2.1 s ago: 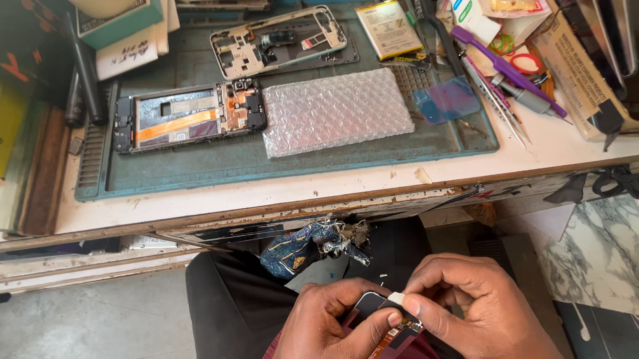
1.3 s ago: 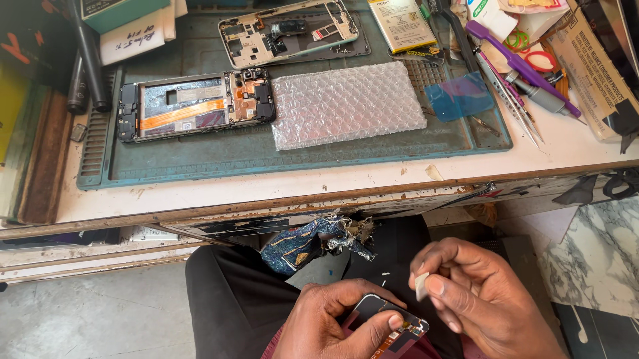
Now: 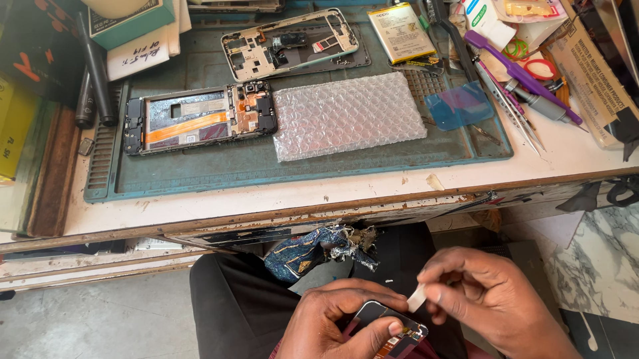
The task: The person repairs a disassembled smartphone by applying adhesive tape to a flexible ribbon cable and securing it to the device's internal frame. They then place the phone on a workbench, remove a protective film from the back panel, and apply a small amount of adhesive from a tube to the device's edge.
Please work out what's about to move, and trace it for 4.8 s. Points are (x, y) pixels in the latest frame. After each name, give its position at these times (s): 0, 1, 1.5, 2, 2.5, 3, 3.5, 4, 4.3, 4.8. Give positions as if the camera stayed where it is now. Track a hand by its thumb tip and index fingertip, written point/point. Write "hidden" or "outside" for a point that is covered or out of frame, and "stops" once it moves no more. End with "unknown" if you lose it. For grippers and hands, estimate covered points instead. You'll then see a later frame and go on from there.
phone display panel with orange ribbon cable: (384, 339) (361, 338) (361, 338) (376, 329) (423, 155) (369, 109) (360, 114) stops
cream masking tape roll: (120, 4) (120, 4) (120, 4) (120, 4) (120, 4) (120, 4) (120, 4) outside (321, 186) (370, 289)
short piece of masking tape: (417, 297) (446, 185) (445, 189) (450, 187) stops
left hand: (396, 325)/(397, 311) (370, 311)/(373, 300) (372, 313)/(375, 302) (390, 301)/(394, 279) (306, 246)/(273, 177) (323, 257)/(314, 212) (148, 26)/outside outside (274, 234)/(267, 220) (365, 316)/(351, 317)
right hand: (436, 291)/(428, 279) (477, 202)/(476, 190) (450, 219)/(448, 186) (415, 318)/(402, 298) (530, 147)/(507, 131) (440, 118)/(438, 84) (404, 129)/(423, 83) (426, 127)/(453, 67) (438, 243)/(463, 185) (415, 334)/(458, 305)

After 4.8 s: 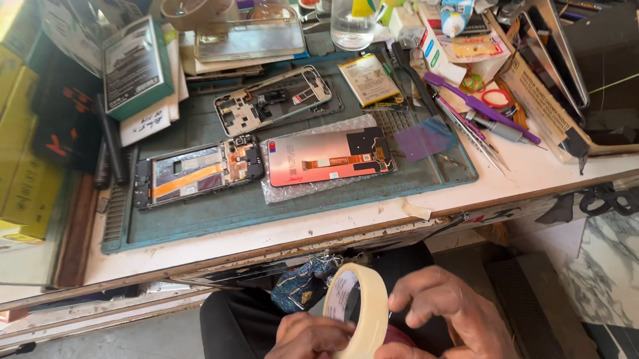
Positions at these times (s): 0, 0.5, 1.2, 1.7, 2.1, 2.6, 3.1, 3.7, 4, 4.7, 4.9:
cream masking tape roll: (355, 312) (352, 310) (351, 309) (349, 312) (350, 319) (356, 319) (359, 319) (371, 328) (370, 330) (363, 324) (363, 323)
narrow strip of masking tape: hidden hidden hidden (389, 333) (386, 344) (392, 329) (390, 326) (391, 333) (388, 337) (379, 348) (379, 351)
left hand: (350, 338)/(338, 340) (366, 352)/(350, 342) (365, 347)/(350, 335) (362, 357)/(352, 339) (360, 358)/(349, 335) (370, 356)/(357, 330) (372, 352)/(359, 332) (371, 337)/(365, 327) (372, 334)/(364, 334) (367, 330)/(359, 339) (365, 328)/(358, 337)
right hand: (386, 348)/(419, 317) (388, 345)/(421, 329) (393, 326)/(393, 301) (398, 342)/(407, 331) (396, 357)/(409, 346) (389, 341)/(400, 323) (385, 331)/(389, 308) (391, 341)/(394, 314) (386, 345)/(389, 316) (374, 348)/(396, 339) (373, 344)/(396, 343)

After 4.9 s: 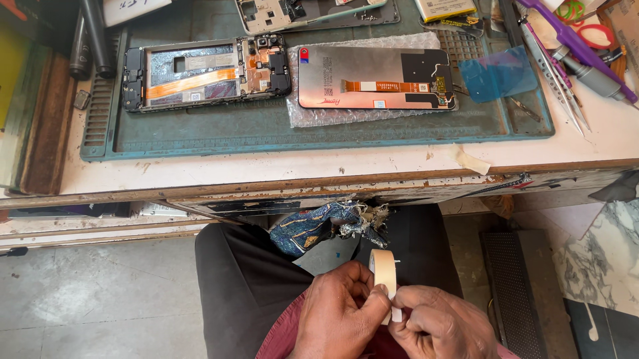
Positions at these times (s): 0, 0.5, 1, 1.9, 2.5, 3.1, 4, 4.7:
cream masking tape roll: (382, 283) (376, 281) (375, 280) (382, 296) (383, 290) (379, 287) (365, 291) (383, 336)
narrow strip of masking tape: (396, 314) (397, 310) (395, 316) (409, 315) (416, 294) (411, 296) (460, 285) (414, 299)
left hand: (383, 289)/(372, 295) (382, 282)/(370, 291) (379, 281)/(368, 289) (382, 293)/(377, 287) (391, 305)/(379, 303) (388, 307)/(376, 301) (367, 304)/(362, 299) (403, 301)/(391, 297)
right hand: (389, 305)/(420, 310) (391, 310)/(423, 310) (389, 310)/(422, 316) (407, 314)/(435, 300) (423, 292)/(446, 244) (426, 297)/(446, 258) (479, 280)/(499, 255) (419, 304)/(431, 274)

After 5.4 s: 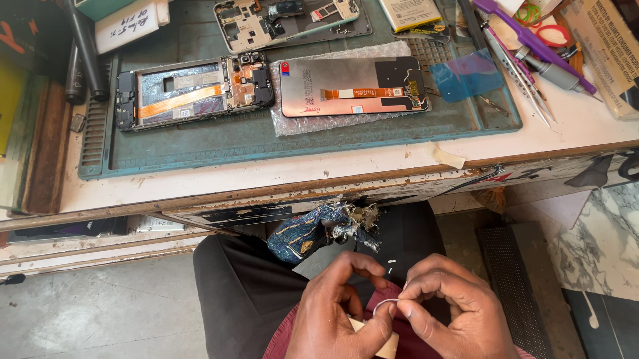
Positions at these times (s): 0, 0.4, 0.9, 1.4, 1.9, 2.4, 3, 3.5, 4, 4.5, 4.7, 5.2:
cream masking tape roll: (371, 337) (375, 339) (387, 351) (372, 339) (366, 338) (366, 335) (509, 38) outside outside stops
narrow strip of masking tape: (386, 303) (378, 307) (381, 305) (371, 268) (376, 280) (363, 270) (358, 276) (347, 279) (361, 266) (378, 249) (390, 258) (397, 288)
left hand: (387, 311)/(378, 283) (389, 310)/(382, 309) (386, 307)/(384, 308) (354, 289)/(369, 262) (359, 298)/(375, 270) (351, 295)/(363, 259) (352, 302)/(355, 262) (342, 300)/(342, 268) (320, 289)/(328, 238) (355, 284)/(368, 242) (356, 289)/(374, 253) (363, 296)/(381, 288)
right hand: (404, 304)/(406, 303) (405, 312)/(402, 303) (397, 316)/(406, 306) (424, 289)/(448, 296) (452, 287)/(416, 271) (422, 357)/(409, 345) (555, 95)/(563, 78) outside (282, 143)/(324, 132) (401, 266)/(407, 252) (409, 278)/(419, 260) (411, 299)/(408, 296)

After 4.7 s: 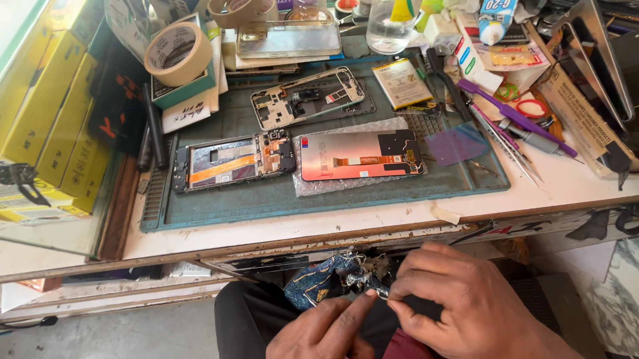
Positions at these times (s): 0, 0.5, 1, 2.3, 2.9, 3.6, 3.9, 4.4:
phone display panel with orange ribbon cable: (360, 156) (360, 156) (360, 156) (370, 149) (356, 338) (347, 343) (348, 345) (357, 354)
narrow strip of masking tape: (380, 294) (391, 323) (394, 335) (452, 286) (419, 321) (404, 336) (405, 337) (409, 346)
left hand: (355, 325)/(367, 290) (360, 331)/(377, 324) (364, 334)/(387, 316) (386, 179)/(382, 110) (360, 346)/(356, 288) outside/(352, 296) outside/(355, 298) outside/(361, 306)
right hand: (396, 311)/(404, 295) (403, 333)/(402, 331) (401, 334)/(398, 334) (468, 290)/(462, 287) (430, 326)/(430, 328) (413, 338)/(411, 340) (414, 340)/(413, 337) (414, 346)/(416, 347)

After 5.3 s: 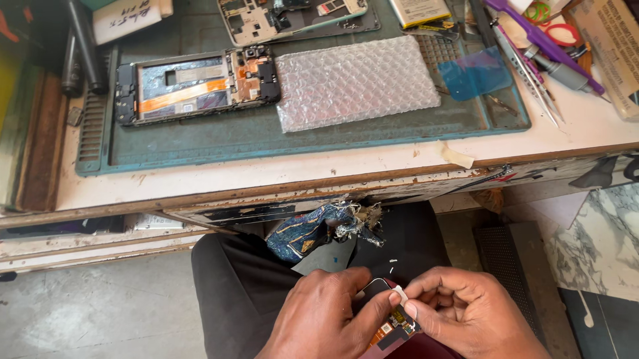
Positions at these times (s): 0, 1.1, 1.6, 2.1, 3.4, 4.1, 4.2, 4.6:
left hand: (395, 300)/(354, 315) (396, 308)/(360, 313) (389, 306)/(365, 308) (390, 304)/(367, 307) (389, 301)/(372, 304) (387, 301)/(364, 307) stops
right hand: (412, 308)/(409, 296) (419, 307)/(415, 302) (416, 305)/(411, 301) (420, 307)/(415, 300) (419, 313)/(420, 307) (418, 313)/(418, 306) (417, 314)/(418, 308) (419, 312)/(417, 312)

